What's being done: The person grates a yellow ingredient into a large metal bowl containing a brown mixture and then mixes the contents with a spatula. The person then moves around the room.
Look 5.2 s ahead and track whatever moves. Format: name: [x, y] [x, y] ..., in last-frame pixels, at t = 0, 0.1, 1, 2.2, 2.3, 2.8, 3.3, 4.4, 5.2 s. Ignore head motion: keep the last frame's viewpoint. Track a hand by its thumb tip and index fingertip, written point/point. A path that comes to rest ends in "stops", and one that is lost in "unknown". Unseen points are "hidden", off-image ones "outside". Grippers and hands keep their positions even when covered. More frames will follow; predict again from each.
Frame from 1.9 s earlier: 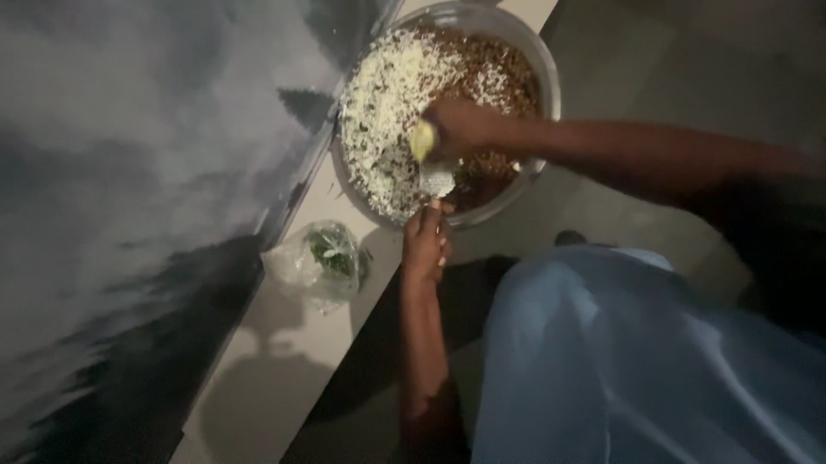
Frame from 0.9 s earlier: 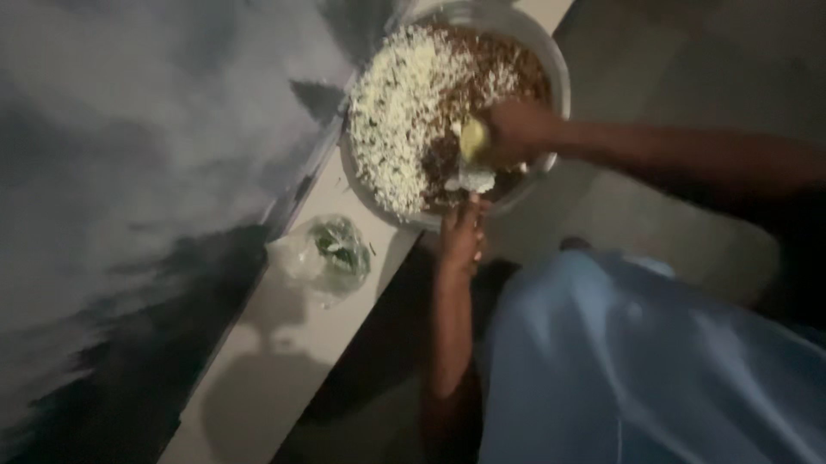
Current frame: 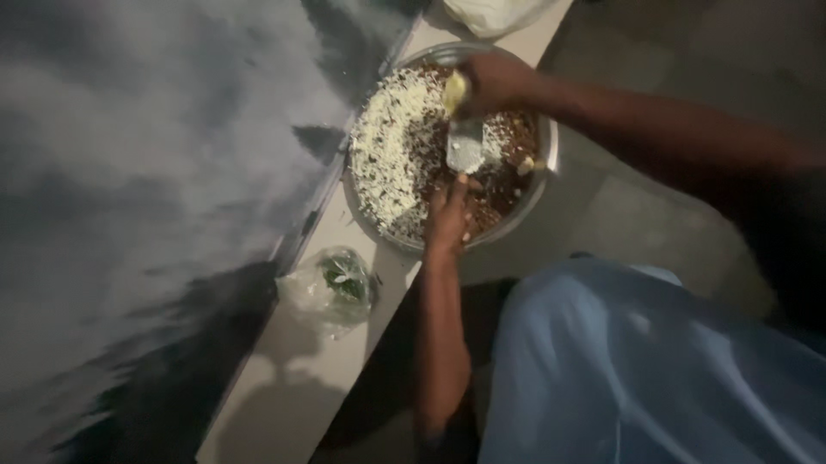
small metal hand grater: [465, 146] [459, 162] [441, 142] [418, 179] [416, 186] [438, 193] [434, 200] [424, 107] [418, 111]
yellow cheese block: [454, 93] [451, 136] [473, 80] hidden hidden hidden hidden outside outside
left hand: [460, 175]/[478, 190] [459, 174]/[475, 188] [442, 181]/[458, 191] [426, 215]/[447, 218] [423, 223]/[445, 226] [439, 228]/[454, 246] [437, 218]/[460, 229] [422, 119]/[435, 123] [417, 132]/[434, 146]
right hand: [454, 134]/[456, 107] [455, 148]/[454, 125] [472, 94]/[475, 90] [516, 172]/[506, 161] [508, 176]/[495, 172] [473, 179]/[452, 172] [432, 194]/[415, 187] [430, 117]/[409, 90] [427, 125]/[409, 94]

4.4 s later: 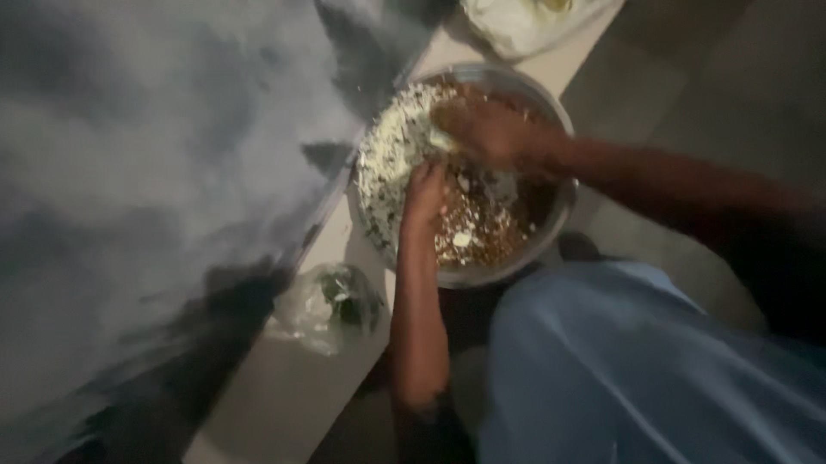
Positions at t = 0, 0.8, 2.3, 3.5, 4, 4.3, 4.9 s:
small metal hand grater: [443, 142] [437, 147] [418, 251] [439, 248] [440, 246] [436, 240] [435, 238]
left hand: [441, 155]/[453, 159] [434, 169]/[452, 183] [423, 286]/[442, 294] [448, 279]/[466, 286] [450, 266]/[462, 283] [448, 267]/[463, 274] [441, 267]/[458, 280]
right hand: [449, 154]/[428, 122] [446, 165]/[428, 128] [462, 261]/[454, 244] [455, 293]/[427, 255] [448, 280]/[426, 236] [442, 263]/[421, 222] [442, 273]/[416, 236]

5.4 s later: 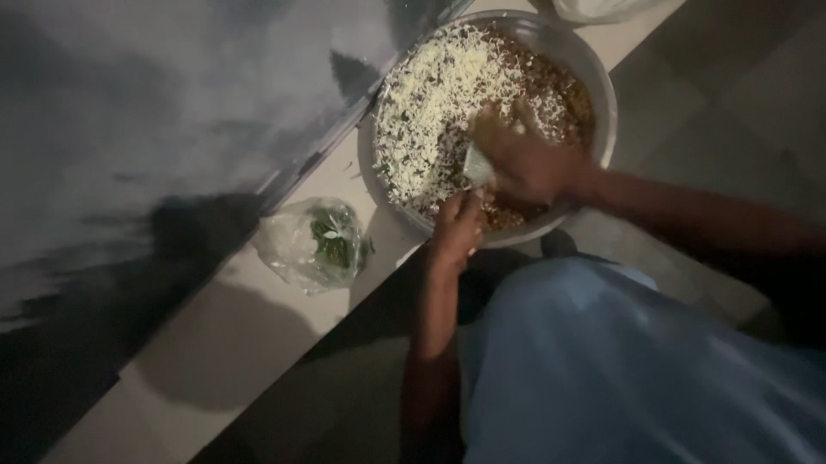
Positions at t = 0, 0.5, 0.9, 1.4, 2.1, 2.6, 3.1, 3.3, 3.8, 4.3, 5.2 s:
small metal hand grater: [479, 164] [489, 162] [447, 165] [451, 171] [474, 168] [480, 146] [527, 98] [531, 84] [506, 103] [487, 107] [495, 134]
left hand: [477, 190]/[488, 198] [480, 201]/[493, 210] [447, 207]/[462, 214] [452, 210]/[466, 218] [473, 193]/[481, 207] [479, 176]/[489, 188] [519, 136]/[520, 151] [518, 127]/[525, 142] [497, 132]/[503, 159] [481, 151]/[488, 166] [488, 165]/[493, 164]
right hand: [483, 188]/[469, 128] [510, 186]/[490, 138] [504, 148]/[499, 137] [488, 166]/[481, 159] [487, 186]/[470, 147] [490, 171]/[471, 129] [531, 126]/[527, 77] [532, 133]/[520, 81] [549, 104]/[539, 51] [554, 130]/[546, 76] [520, 147]/[513, 84]

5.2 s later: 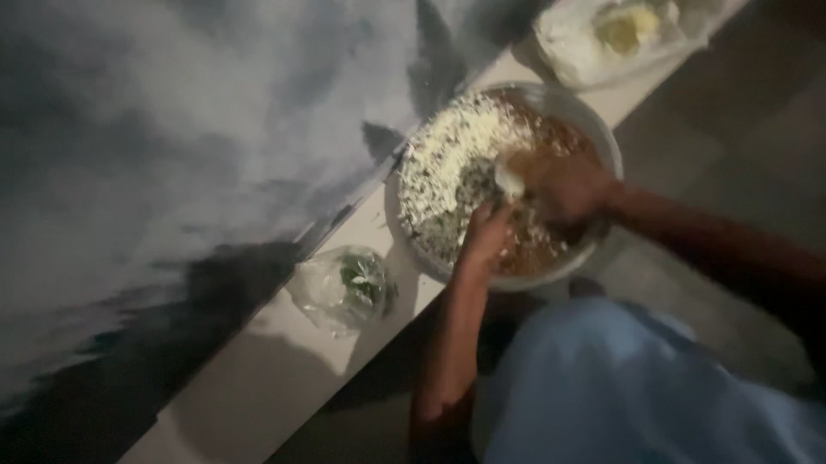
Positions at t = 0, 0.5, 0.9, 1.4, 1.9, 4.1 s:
small metal hand grater: [510, 174] [519, 161] [512, 162] [500, 153] [505, 163] [496, 169]
left hand: [505, 202]/[510, 201] [498, 215]/[493, 192] [500, 206]/[494, 192] [492, 196]/[482, 187] [491, 195]/[504, 217] [492, 207]/[508, 227]
right hand: [531, 184]/[521, 130] [548, 198]/[526, 126] [529, 216]/[509, 145] [553, 197]/[539, 173] [526, 194]/[507, 147] unknown

